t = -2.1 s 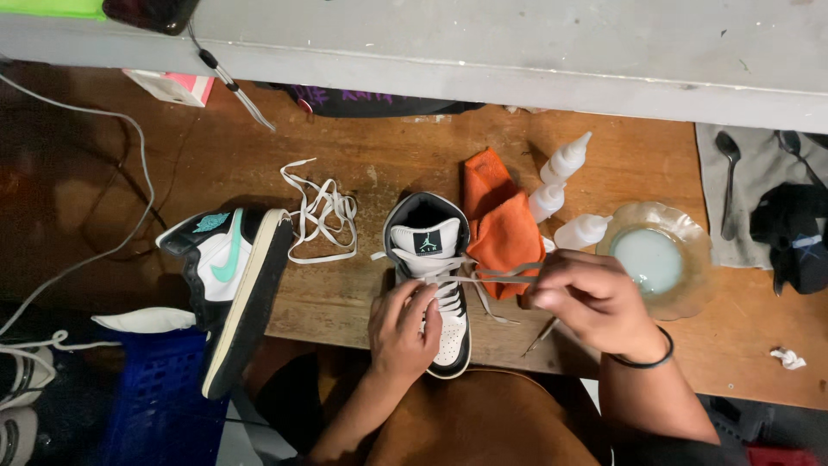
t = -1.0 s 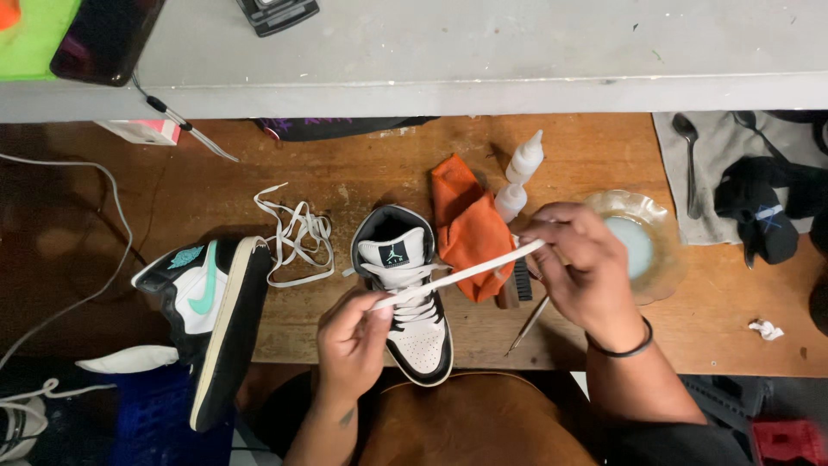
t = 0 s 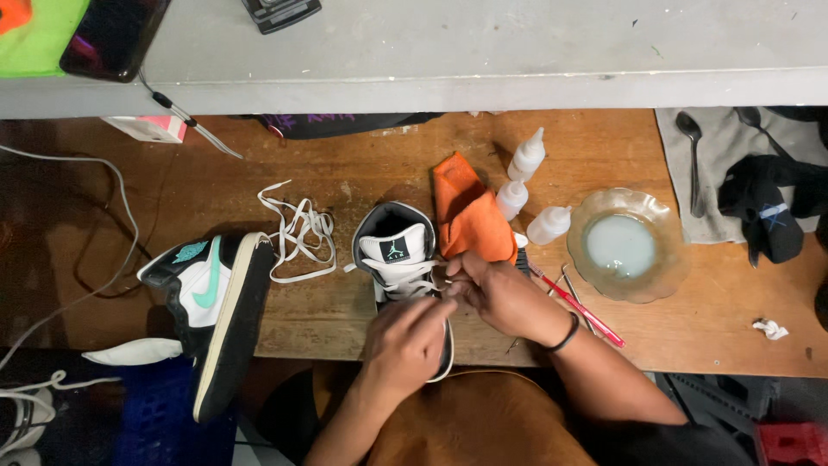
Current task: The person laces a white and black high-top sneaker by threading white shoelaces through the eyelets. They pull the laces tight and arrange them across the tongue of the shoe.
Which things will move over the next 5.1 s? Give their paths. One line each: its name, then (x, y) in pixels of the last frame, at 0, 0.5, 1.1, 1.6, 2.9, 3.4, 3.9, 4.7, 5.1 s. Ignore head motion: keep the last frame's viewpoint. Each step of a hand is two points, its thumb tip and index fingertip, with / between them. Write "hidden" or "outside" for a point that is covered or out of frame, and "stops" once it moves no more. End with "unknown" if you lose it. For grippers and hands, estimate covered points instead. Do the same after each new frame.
white and black high-top sneaker: (402, 278) (403, 285) (405, 284) (406, 284) (398, 291) (398, 294) (397, 300) stops
white shoelace: (419, 281) (425, 275) (428, 279) (429, 276) (422, 287) (423, 286) (383, 287) (399, 295) (395, 290)
left hand: (438, 317)/(457, 304) (414, 278)/(423, 275) (419, 280)/(423, 277) (415, 277)/(421, 270) (415, 291)/(416, 290) (413, 286)/(413, 289) (250, 300)/(259, 295) (387, 297)/(384, 285) (353, 288)/(358, 291)
right hand: (456, 288)/(451, 280) (432, 278)/(430, 274) (435, 275)/(432, 268) (437, 286)/(435, 277) (443, 289)/(440, 286) (443, 286)/(447, 286) (445, 288)/(447, 289) (439, 289)/(433, 287) (441, 291)/(432, 291)

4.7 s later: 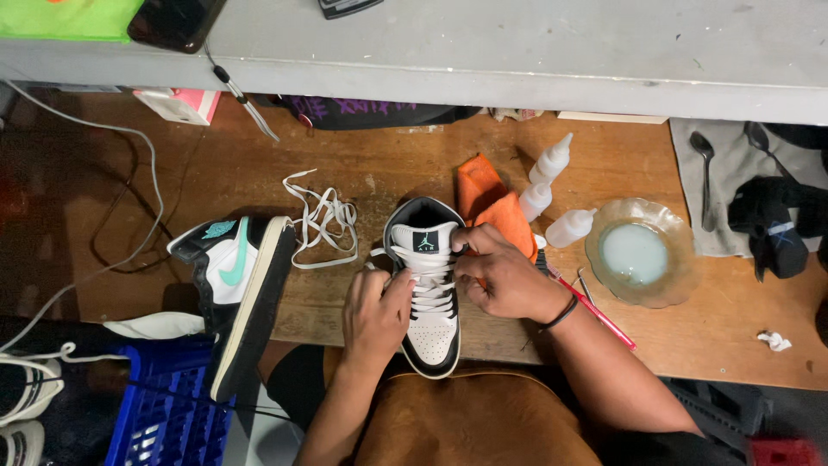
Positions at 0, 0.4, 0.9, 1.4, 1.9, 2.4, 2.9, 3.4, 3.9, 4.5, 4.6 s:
white and black high-top sneaker: (426, 286) (424, 288) (421, 288) (426, 288) (427, 284) (436, 282) stops
white shoelace: (423, 283) (417, 280) (401, 279) (421, 284) (464, 286) (460, 283) stops
left hand: (412, 285)/(410, 274) (377, 276)/(381, 278) (339, 271)/(347, 267) (367, 295)/(372, 295) (410, 269)/(401, 239) (428, 267)/(415, 236) (441, 278)/(443, 277) (443, 276)/(435, 270) stops
right hand: (464, 280)/(457, 278) (464, 282)/(456, 282) (460, 274)/(440, 268) (467, 278)/(445, 266) (636, 367)/(620, 369) (518, 303)/(505, 277) (456, 293)/(453, 281) (459, 278)/(470, 285) (455, 296)/(466, 288) (462, 297)/(458, 288) (464, 290)/(461, 283)

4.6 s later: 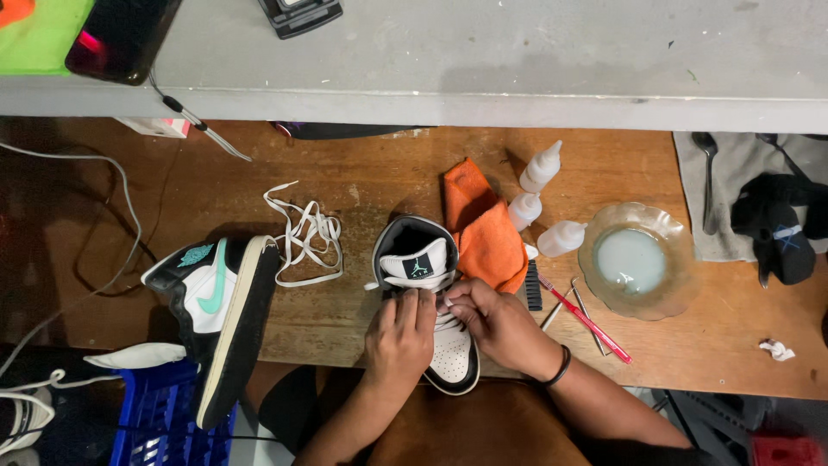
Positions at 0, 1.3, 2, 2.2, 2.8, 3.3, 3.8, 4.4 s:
white shoelace: (441, 304) (433, 305) (437, 293) (436, 299) (430, 304) (421, 306) (392, 305) (406, 298)
left hand: (429, 298)/(423, 290) (418, 302)/(433, 287) (426, 299)/(428, 295) (423, 301)/(424, 292) (420, 299)/(428, 293) (383, 305)/(389, 300) (213, 352)/(200, 351) (342, 309)/(308, 276)
right hand: (452, 310)/(449, 303) (434, 299)/(443, 294) (435, 308)/(440, 303) (436, 303)/(440, 293) (435, 291)/(440, 289) (436, 309)/(440, 293) (460, 289)/(452, 286) (454, 292)/(433, 284)

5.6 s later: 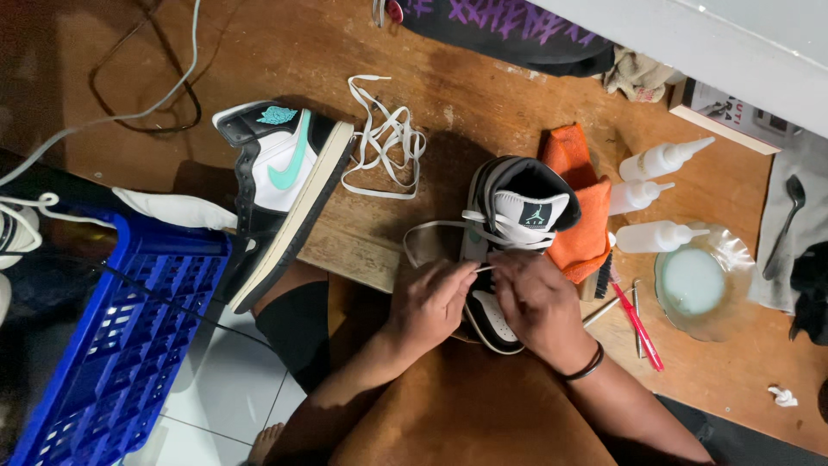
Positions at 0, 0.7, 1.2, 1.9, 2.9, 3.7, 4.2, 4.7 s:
white and black high-top sneaker: (511, 246) (510, 247) (512, 246) (506, 253) (524, 253) (530, 256) stops
white shoelace: (481, 254) (483, 241) (488, 240) (489, 250) (503, 238) (549, 252) (544, 255) (528, 257)
left hand: (471, 274)/(474, 259) (470, 241)/(474, 234) (475, 235)/(479, 238) (478, 233)/(478, 233) (498, 236)/(497, 242) (507, 251)/(502, 251) (497, 248)/(493, 252) (484, 246)/(491, 252)
right hand: (490, 270)/(487, 273) (501, 261)/(491, 260) (508, 243)/(509, 249) (497, 230)/(501, 236) (508, 233)/(504, 233) (655, 246)/(650, 242) (594, 269)/(595, 260) (554, 247)/(560, 245)

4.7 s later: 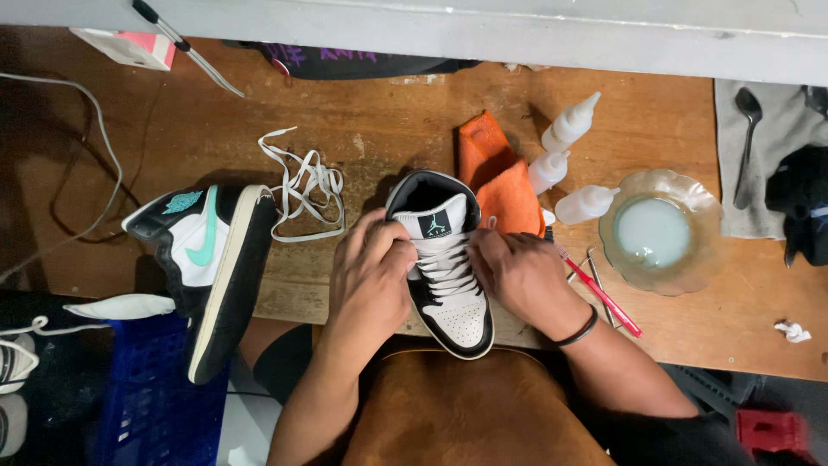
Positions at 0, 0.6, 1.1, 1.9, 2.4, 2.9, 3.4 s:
white and black high-top sneaker: (441, 263) (438, 261) (437, 256) (439, 259) (440, 262) (449, 263) (462, 264)
white shoelace: (452, 261) (455, 266) (439, 258) (451, 264) (451, 262) (463, 261) (471, 263)
left hand: (400, 264)/(407, 270) (468, 278)/(441, 219) (432, 271)/(448, 206) (443, 273)/(447, 208) (439, 266)/(443, 212) (425, 238)/(421, 249) (334, 202)/(313, 166)
right hand: (475, 245)/(480, 242) (499, 303)/(524, 319) (435, 280)/(449, 263) (476, 258)/(476, 280) (491, 254)/(487, 277) (552, 264)/(542, 280) (604, 292)/(583, 267)

